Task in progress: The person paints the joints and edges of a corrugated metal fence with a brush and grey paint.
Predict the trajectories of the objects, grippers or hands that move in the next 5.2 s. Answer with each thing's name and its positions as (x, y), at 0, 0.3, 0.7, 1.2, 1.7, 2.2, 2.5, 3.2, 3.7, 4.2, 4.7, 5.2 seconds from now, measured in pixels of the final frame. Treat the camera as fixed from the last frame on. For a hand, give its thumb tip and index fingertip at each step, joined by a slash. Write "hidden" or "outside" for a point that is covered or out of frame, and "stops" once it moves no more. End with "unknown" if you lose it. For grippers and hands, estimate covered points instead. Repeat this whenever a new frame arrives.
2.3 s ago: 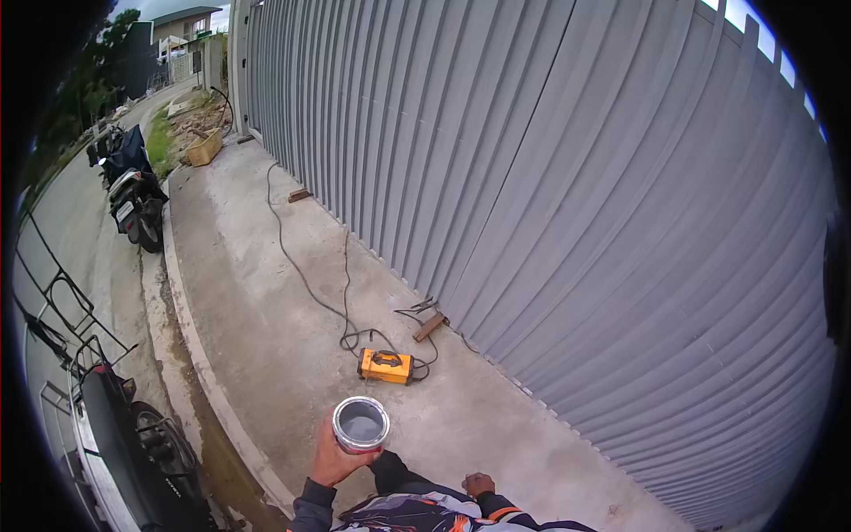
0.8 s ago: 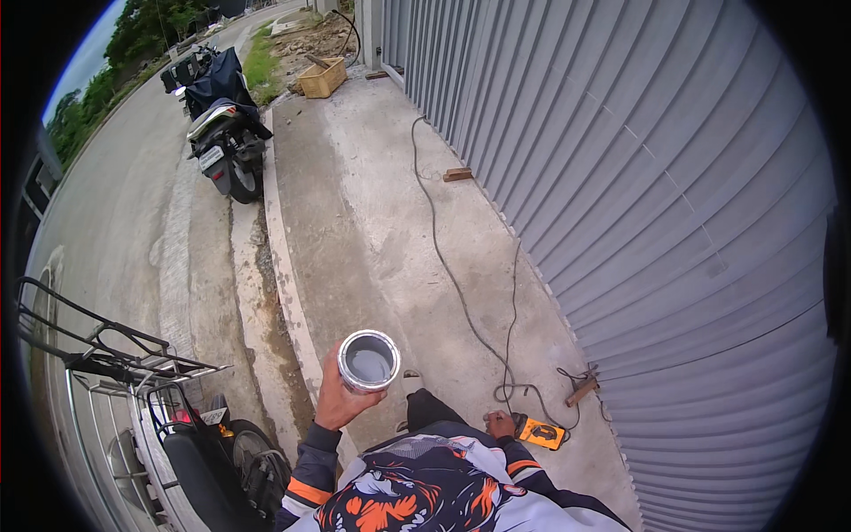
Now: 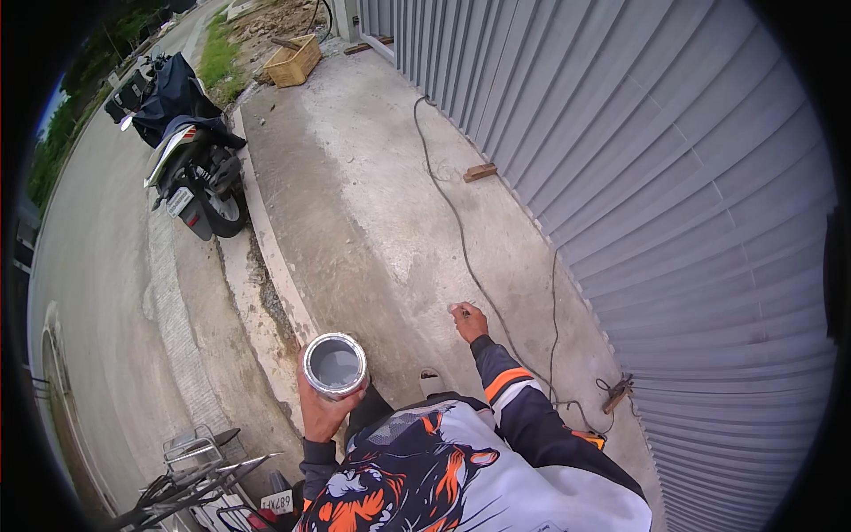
open can of grey paint: (335, 366) (327, 293) (334, 191) (340, 146) (372, 188) (368, 282) (420, 352) (548, 482) outside outside outside outside
red-handled paintbrush: (460, 310) (430, 249) (383, 172) (362, 109) (358, 175) (353, 298) (407, 422) outside outside outside outside outside
left hand: (361, 394)/(314, 350) (329, 326)/(303, 264) (330, 224)/(322, 164) (336, 172)/(344, 134) (347, 204)/(390, 166) (338, 288)/(394, 265) (384, 359)/(446, 335) (522, 478)/(574, 472) outside outside outside outside
right hand: (450, 307)/(452, 309) (435, 257)/(434, 254) (393, 186)/(396, 187) (355, 117)/(365, 107) (335, 178)/(345, 183) (330, 301)/(359, 305) (374, 422)/(401, 425) outside outside outside outside outside

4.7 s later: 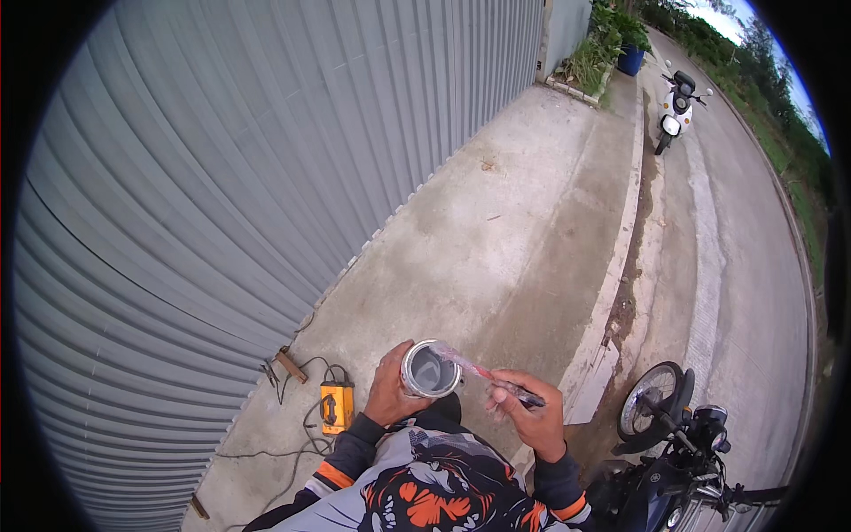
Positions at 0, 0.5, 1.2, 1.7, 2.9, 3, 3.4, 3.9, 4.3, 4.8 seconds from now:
open can of grey paint: (431, 370) (550, 232) (578, 131) (603, 92) (597, 71) (596, 70) (602, 59) (606, 56) (597, 57) (579, 61)
red-handled paintbrush: (484, 374) (589, 219) (608, 104) (621, 79) (615, 56) (615, 54) (618, 49) (611, 53) (604, 52) (590, 55)
left hand: (434, 399)/(412, 343) (540, 256)/(536, 206) (583, 145)/(566, 118) (604, 102)/(593, 82) (605, 79)/(589, 64) (603, 78)/(587, 62) (608, 67)/(596, 52) (609, 64)/(602, 48) (602, 66)/(593, 50) (585, 70)/(574, 54)
right hand: (495, 395)/(491, 374) (607, 229)/(600, 233) (617, 110)/(616, 111) (626, 82)/(626, 81) (622, 57)/(617, 57) (621, 56)/(617, 55) (621, 51)/(618, 46) (614, 54)/(613, 54) (605, 52)/(603, 51) (596, 59)/(592, 55)

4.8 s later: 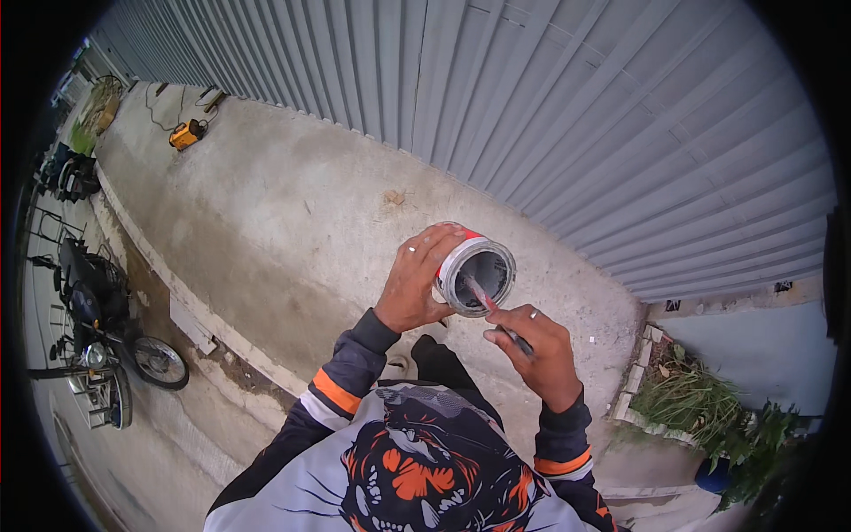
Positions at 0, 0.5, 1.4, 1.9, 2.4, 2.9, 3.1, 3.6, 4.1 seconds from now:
open can of grey paint: (473, 273) (457, 185) (408, 161) (379, 210) (379, 205) (378, 197) (380, 196) (383, 194) (387, 195)
red-handled paintbrush: (493, 310) (492, 208) (414, 181) (425, 223) (447, 188) (452, 191) (453, 189) (458, 186) (460, 184)
left hand: (466, 304)/(463, 235) (461, 219)/(442, 151) (409, 181)/(400, 140) (389, 224)/(370, 198) (388, 218)/(367, 194) (388, 210)/(365, 187) (389, 210)/(366, 186) (391, 208)/(370, 184) (394, 210)/(374, 183)
right hand: (488, 338)/(491, 317) (503, 237)/(502, 210) (411, 207)/(406, 184) (409, 240)/(406, 225) (438, 206)/(439, 192) (442, 206)/(444, 193) (444, 202)/(445, 191) (449, 199)/(451, 187) (451, 195)/(454, 186)

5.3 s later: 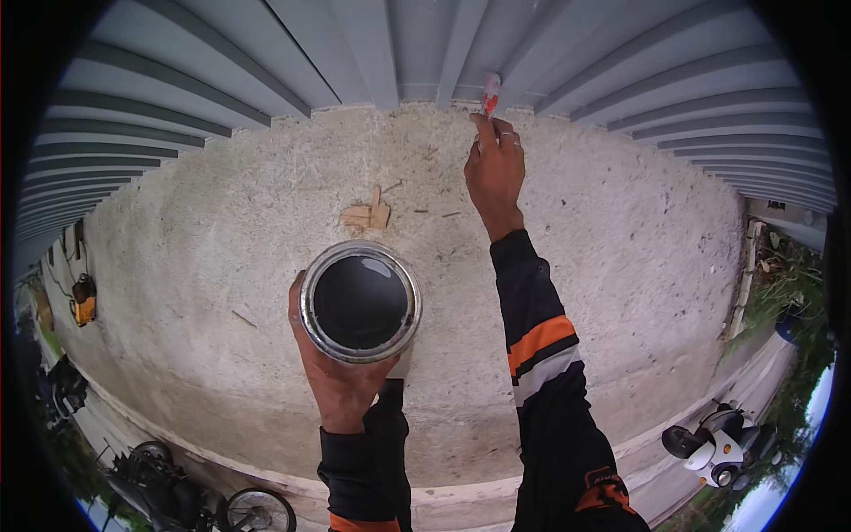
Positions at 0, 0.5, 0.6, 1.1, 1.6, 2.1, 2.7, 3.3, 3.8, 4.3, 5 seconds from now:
red-handled paintbrush: (489, 104) (488, 111) (483, 120) (518, 79) (508, 81) (500, 96) (520, 68) (566, 22) (512, 61) (536, 53) (566, 27)
right hand: (480, 136)/(477, 112) (477, 145)/(475, 121) (474, 151)/(470, 127) (502, 122)/(501, 91) (499, 120)/(496, 95) (491, 127)/(491, 104) (512, 104)/(510, 76) (551, 64)/(547, 32) (489, 107)/(485, 86) (507, 98)/(503, 76) (523, 81)/(519, 57)

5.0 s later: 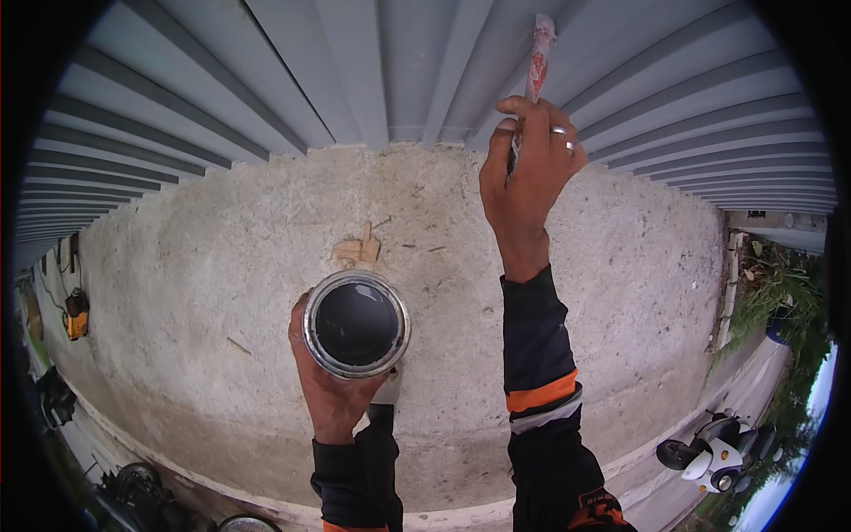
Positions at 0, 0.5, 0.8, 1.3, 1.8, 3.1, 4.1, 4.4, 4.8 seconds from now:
open can of grey paint: (356, 323) (356, 323) (359, 323) (358, 331) (355, 354) (332, 402) (304, 390) (304, 385) (300, 375)
red-handled paintbrush: (535, 77) (476, 135) (532, 88) (516, 301) (425, 428) (374, 460) (350, 445) (351, 444) (344, 438)
left hand: (401, 367)/(310, 295) (397, 366)/(310, 294) (404, 367)/(311, 296) (400, 363)/(308, 302) (389, 378)/(289, 330) (366, 411)/(272, 396) (342, 400)/(252, 375) (338, 400)/(254, 375) (329, 395)/(260, 369)
right hand: (497, 129)/(493, 108) (472, 171)/(467, 157) (513, 144)/(505, 123) (536, 350)/(541, 322) (456, 466)/(455, 443) (411, 478)/(380, 477) (391, 468)/(358, 467) stops

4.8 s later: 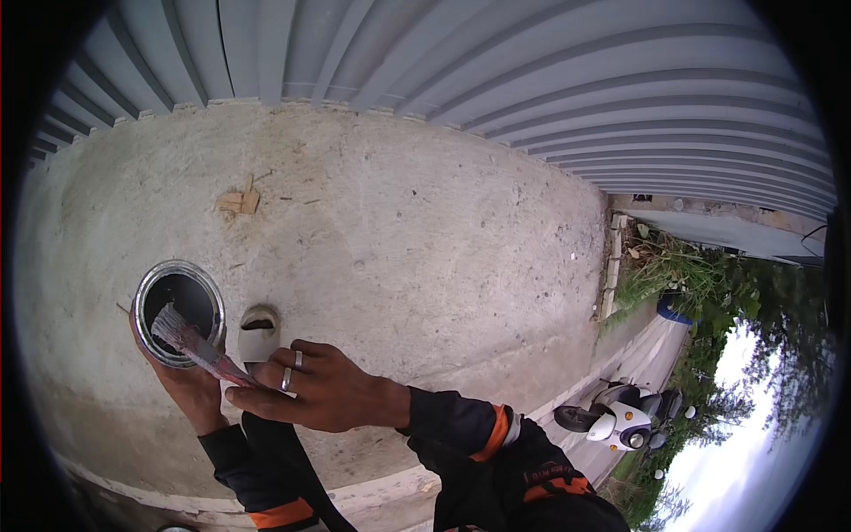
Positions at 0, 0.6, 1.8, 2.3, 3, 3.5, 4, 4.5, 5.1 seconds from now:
open can of grey paint: (178, 313) (175, 306) (184, 302) (191, 297) (187, 298) (187, 297) (180, 298) (182, 295) (183, 291)
red-handled paintbrush: (217, 363) (307, 165) (323, 66) (333, 49) (331, 50) (333, 40) (296, 81) (305, 53) (302, 80)
left hand: (205, 334)/(143, 309) (216, 327)/(137, 295) (227, 327)/(141, 284) (233, 322)/(147, 280) (227, 325)/(145, 283) (229, 327)/(143, 280) (222, 324)/(138, 283) (222, 321)/(140, 278) (223, 317)/(143, 275)
right hand: (265, 401)/(231, 387) (300, 213)/(284, 188) (325, 92)/(313, 73) (332, 78)/(319, 59) (336, 73)/(321, 57) (335, 67)/(321, 52) (301, 108)/(286, 96) (305, 85)/(291, 74) (313, 102)/(298, 93)

